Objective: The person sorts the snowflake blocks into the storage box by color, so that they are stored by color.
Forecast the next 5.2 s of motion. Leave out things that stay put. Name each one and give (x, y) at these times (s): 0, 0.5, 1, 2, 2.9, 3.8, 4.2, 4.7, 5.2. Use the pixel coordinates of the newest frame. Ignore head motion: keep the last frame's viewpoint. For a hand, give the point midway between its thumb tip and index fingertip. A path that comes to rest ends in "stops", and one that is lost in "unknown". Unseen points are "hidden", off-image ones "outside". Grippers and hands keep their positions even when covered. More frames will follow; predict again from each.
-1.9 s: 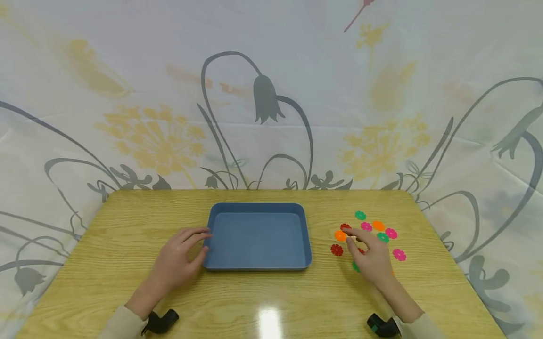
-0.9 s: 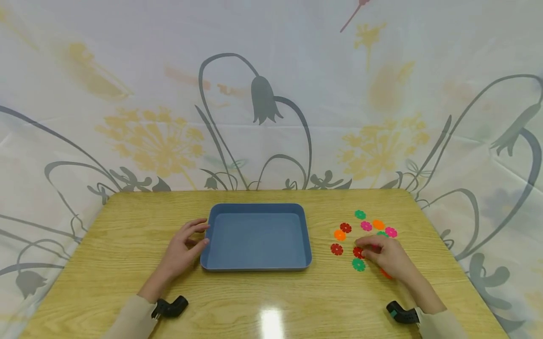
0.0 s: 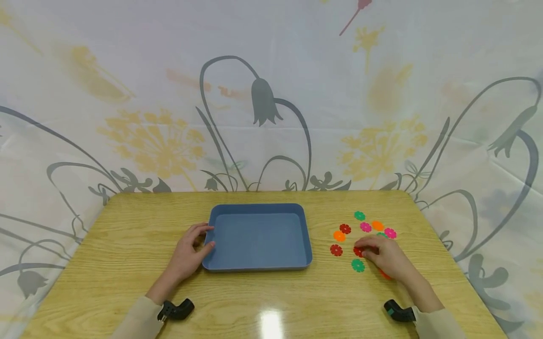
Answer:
red snowflake block: (359, 251) (359, 249) (361, 246) (329, 218) (276, 209) (244, 216) (238, 217) (233, 222) (231, 224)
right hand: (359, 249) (357, 247) (358, 246) (332, 217) (280, 208) (248, 215) (242, 217) (238, 220) (235, 222)

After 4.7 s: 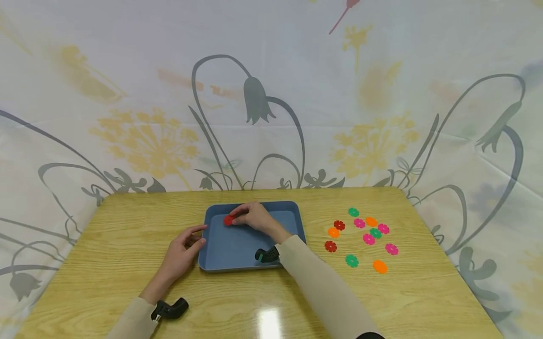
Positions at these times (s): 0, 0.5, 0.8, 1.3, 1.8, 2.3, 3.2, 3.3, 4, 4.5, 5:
right hand: (233, 219) (230, 221) (230, 221) (232, 219) (240, 214) (274, 204) (343, 216) (344, 218) (338, 223) stops

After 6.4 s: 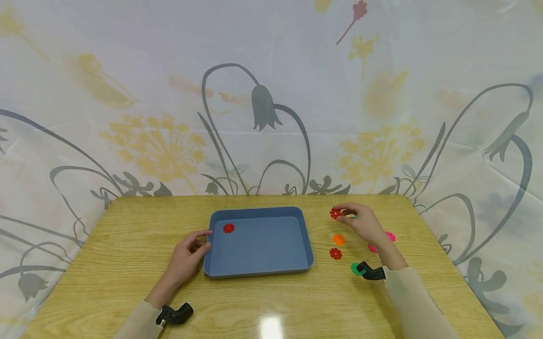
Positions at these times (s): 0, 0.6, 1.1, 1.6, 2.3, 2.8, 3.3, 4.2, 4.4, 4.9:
red snowflake block: (335, 214) (308, 209) (286, 212) (272, 214) (253, 216) (241, 222) (232, 233) (229, 237) stops
right hand: (336, 213) (310, 209) (288, 212) (274, 214) (256, 215) (244, 221) (236, 231) (234, 233) stops

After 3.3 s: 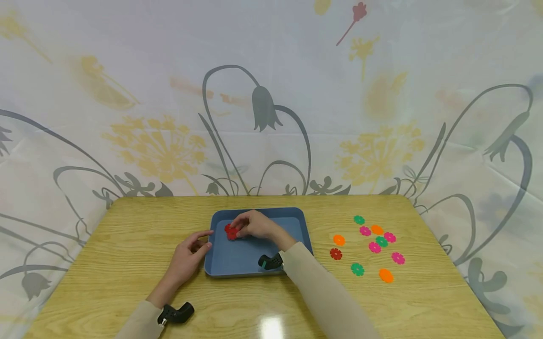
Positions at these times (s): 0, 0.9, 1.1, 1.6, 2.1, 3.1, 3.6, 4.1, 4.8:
right hand: (237, 231) (234, 233) (233, 233) (233, 234) (233, 232) (255, 223) (278, 214) (308, 212) (332, 235)

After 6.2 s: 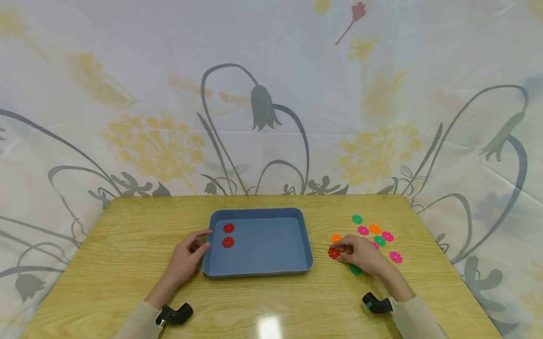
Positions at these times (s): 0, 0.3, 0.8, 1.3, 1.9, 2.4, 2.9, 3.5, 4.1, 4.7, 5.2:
red snowflake block: (333, 253) (333, 253) (333, 254) (335, 255) (336, 248) (326, 237) (307, 230) (281, 234) (259, 237) (239, 243) (230, 251)
right hand: (336, 252) (334, 252) (335, 253) (336, 252) (338, 245) (327, 234) (309, 229) (286, 230) (263, 233) (244, 239) (234, 247)

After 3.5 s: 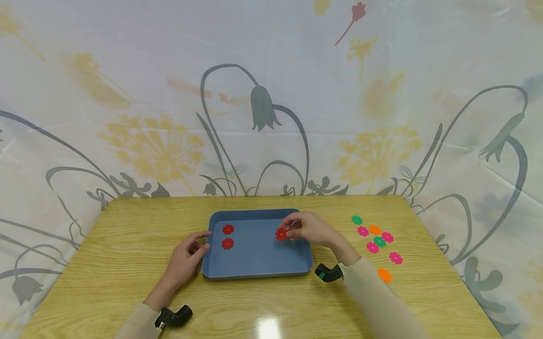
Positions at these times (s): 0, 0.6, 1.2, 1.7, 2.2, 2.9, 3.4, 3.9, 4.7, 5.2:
red snowflake block: (281, 234) (259, 238) (238, 244) (230, 252) (228, 257) (226, 262) stops
right hand: (286, 231) (262, 234) (243, 240) (234, 248) (233, 253) (232, 254) (240, 246) (258, 234) (298, 220) (326, 223)

